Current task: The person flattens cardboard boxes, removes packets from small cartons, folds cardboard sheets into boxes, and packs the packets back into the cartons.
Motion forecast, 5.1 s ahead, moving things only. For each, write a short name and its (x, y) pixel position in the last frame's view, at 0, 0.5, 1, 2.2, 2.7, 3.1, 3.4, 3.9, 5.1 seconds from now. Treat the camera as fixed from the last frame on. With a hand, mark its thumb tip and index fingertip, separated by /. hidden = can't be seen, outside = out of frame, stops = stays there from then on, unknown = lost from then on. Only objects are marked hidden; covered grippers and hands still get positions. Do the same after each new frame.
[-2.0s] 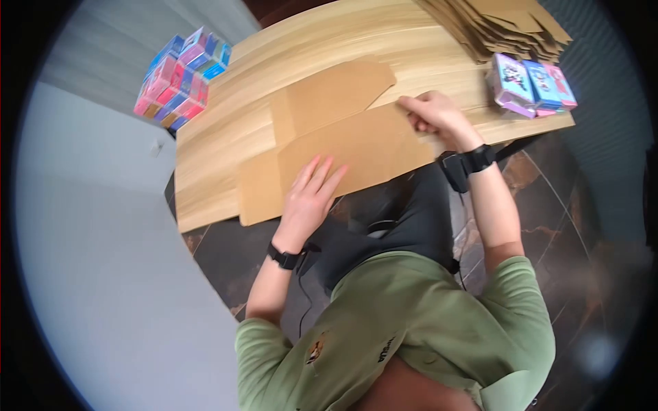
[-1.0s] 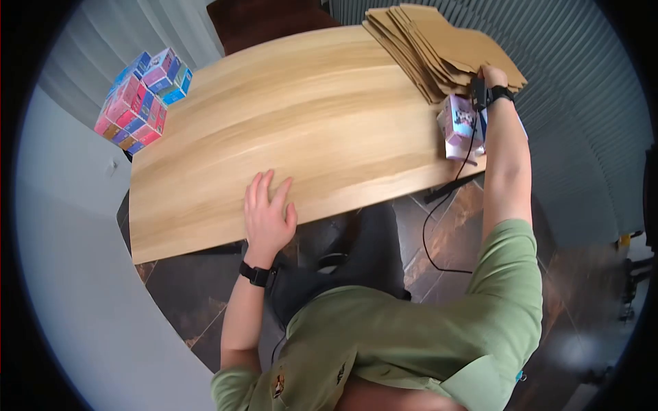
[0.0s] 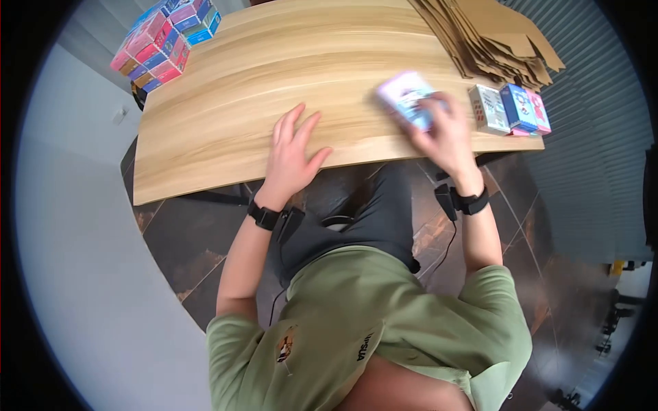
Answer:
purple carton: (408, 100) (343, 118) (349, 115) (277, 82) (239, 44) (243, 25) (244, 18) stops
grey carton: (489, 109) (489, 109) (489, 109) (489, 109) (489, 109) (489, 109) (489, 109) (489, 109) (342, 115)
packet of black and pink pieces: hidden hidden hidden (350, 67) (276, 38) (268, 27) (267, 20) stops
left hand: (325, 149)/(318, 114) (331, 140)/(333, 104) (329, 138)/(333, 101) (271, 108)/(265, 67) (249, 59)/(224, 37) (250, 44)/(242, 37) (249, 37)/(241, 33) (243, 37)/(236, 31) (342, 141)/(348, 99)
right hand: (417, 127)/(422, 102) (370, 133)/(371, 120) (371, 120)/(361, 104) (371, 72)/(372, 74) (283, 47)/(287, 35) (273, 43)/(276, 27) (268, 36)/(273, 25) (289, 51)/(294, 32) (369, 120)/(372, 95)

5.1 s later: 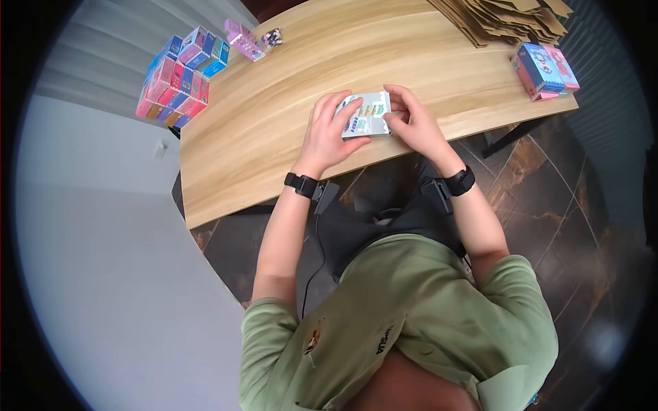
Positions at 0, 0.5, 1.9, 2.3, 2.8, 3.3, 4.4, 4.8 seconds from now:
grey carton: (364, 114) (357, 104) (295, 38) (287, 22) (285, 27) stops
blue carton: (538, 69) (538, 69) (538, 69) (538, 69) (538, 69) (538, 69) (361, 114) (358, 112)
packet of multicoloured pieces: hidden hidden (373, 46) (340, 22) (310, 24) (305, 20) stops
left hand: (366, 140)/(360, 99) (362, 130)/(344, 90) (307, 50)/(272, 21) (299, 30)/(268, 6) (306, 66)/(279, 40) (321, 102)/(312, 79) (365, 140)/(352, 90) (364, 138)/(348, 87)
right hand: (387, 115)/(385, 89) (394, 116)/(393, 118) (395, 46)/(390, 40) (356, 28)/(357, 30) (320, 32)/(320, 28) (464, 40)/(466, 26) (390, 138)/(383, 106) (388, 115)/(386, 114)

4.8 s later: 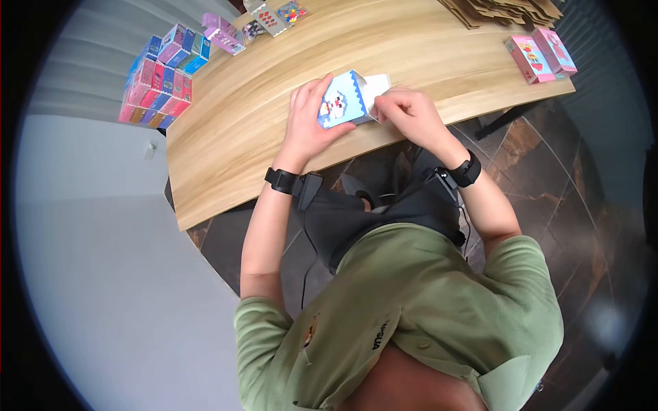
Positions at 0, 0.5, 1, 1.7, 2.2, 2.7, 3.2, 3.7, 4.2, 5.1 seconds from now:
blue carton: (343, 101) (342, 87) (321, 14) outside stops
pink carton with red and yellow figure: (529, 59) (529, 59) (529, 59) (529, 59) (529, 59) (475, 56) (348, 113) (333, 112) (318, 101) (225, 64)
packet of blue and white pieces: hidden hidden (413, 17) outside stops
packet of red, yellow and white pieces: hidden hidden hidden hidden hidden hidden hidden hidden (338, 96) (254, 52)
left hand: (351, 127)/(331, 75) (350, 116)/(335, 65) (332, 27)/outside (312, 3)/outside (336, 82)/(329, 56) (364, 126)/(361, 89) (363, 139)/(346, 82) (354, 135)/(326, 80) (339, 122)/(307, 76) (248, 70)/(232, 63)
right hand: (376, 103)/(374, 102) (361, 93)/(352, 78) (432, 23)/(422, 17) (338, 8)/(333, 1) (459, 34)/(461, 23) (467, 84)/(476, 58) (385, 106)/(372, 91) (371, 115)/(365, 111) (358, 95)/(340, 85) (257, 71)/(256, 67)

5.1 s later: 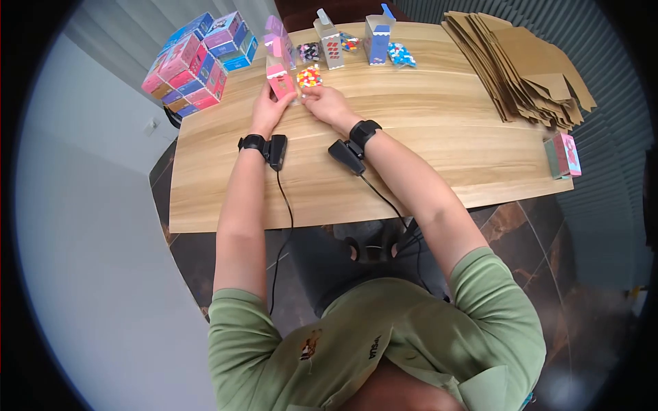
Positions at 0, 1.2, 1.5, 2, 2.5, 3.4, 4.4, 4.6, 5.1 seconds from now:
pink bear carton: (568, 155) (437, 166) (385, 178) (386, 173) (385, 167) (365, 83) (335, 77) stops
teal carton: (553, 159) (553, 159) (553, 159) (553, 159) (553, 159) (553, 159) (553, 159) (555, 146) (462, 164)
packet of pink pieces: hidden hidden hidden hidden hidden (449, 102) (360, 79) stops
left hand: (296, 94)/(280, 79) (317, 155)/(306, 130) (380, 203)/(391, 150) (379, 196)/(378, 145) (385, 194)/(386, 145) (365, 110)/(340, 58) (347, 158)/(338, 124) (349, 182)/(340, 149) (401, 212)/(408, 170)
right hand: (304, 98)/(302, 93) (437, 190)/(442, 159) (393, 204)/(398, 165) (428, 184)/(418, 181) (405, 173)/(406, 150) (470, 115)/(463, 110) (470, 113)/(472, 95) (547, 140)/(563, 130) (453, 193)/(463, 163)

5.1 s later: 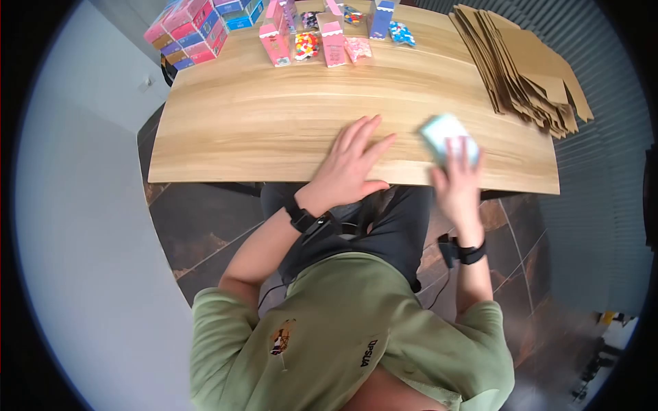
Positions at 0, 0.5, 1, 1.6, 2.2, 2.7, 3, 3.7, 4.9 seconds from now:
brown cardboard box: (543, 65) (543, 65) (543, 65) (543, 65) (543, 65) (543, 65) (543, 65) (544, 67) (429, 179)
teal carton: (449, 140) (366, 146) (358, 138) (361, 142) (405, 51) (391, 46) stops
packet of white pieces: hidden hidden hidden hidden (430, 86) (409, 55) stops
left hand: (382, 178)/(393, 135) (364, 172)/(370, 120) (362, 162)/(353, 108) (364, 164)/(364, 117) (411, 79)/(387, 23) (404, 53)/(378, 10) (396, 69)/(381, 27) (377, 155)/(384, 134) (335, 180)/(349, 166)
right hand: (436, 169)/(450, 139) (381, 143)/(381, 124) (396, 163)/(395, 157) (385, 138)/(386, 126) (446, 104)/(439, 102) (420, 73)/(415, 69) (420, 85)/(414, 76) (557, 88)/(566, 92) (485, 216)/(491, 208)

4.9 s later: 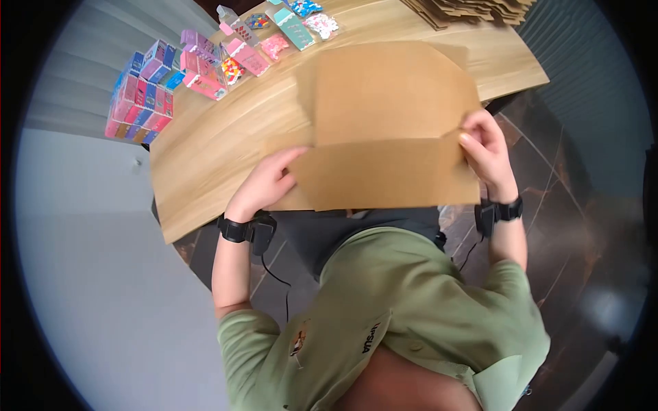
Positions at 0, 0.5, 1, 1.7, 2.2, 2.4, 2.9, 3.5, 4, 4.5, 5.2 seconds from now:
brown cardboard box: (386, 128) (311, 136) (324, 133) (320, 130) (314, 122) (316, 117) (300, 133) (293, 141) (293, 145) (299, 145) (286, 141)
left hand: (298, 172)/(305, 153) (289, 151)/(302, 138) (305, 124)/(318, 115) (318, 121)/(331, 113) (300, 127)/(312, 117) (299, 130)/(311, 120) (303, 122)/(316, 112) (310, 128)/(323, 119) (312, 129)/(323, 120) (318, 123)/(330, 116) (305, 111)/(317, 104)
right hand: (460, 138)/(462, 126) (377, 114)/(367, 105) (410, 158)/(408, 147) (396, 162)/(384, 132) (390, 139)/(371, 83) (401, 134)/(380, 106) (355, 124)/(348, 92) (375, 103)/(341, 99) (339, 129)/(328, 115) (333, 133)/(335, 126) (328, 104)/(312, 79)

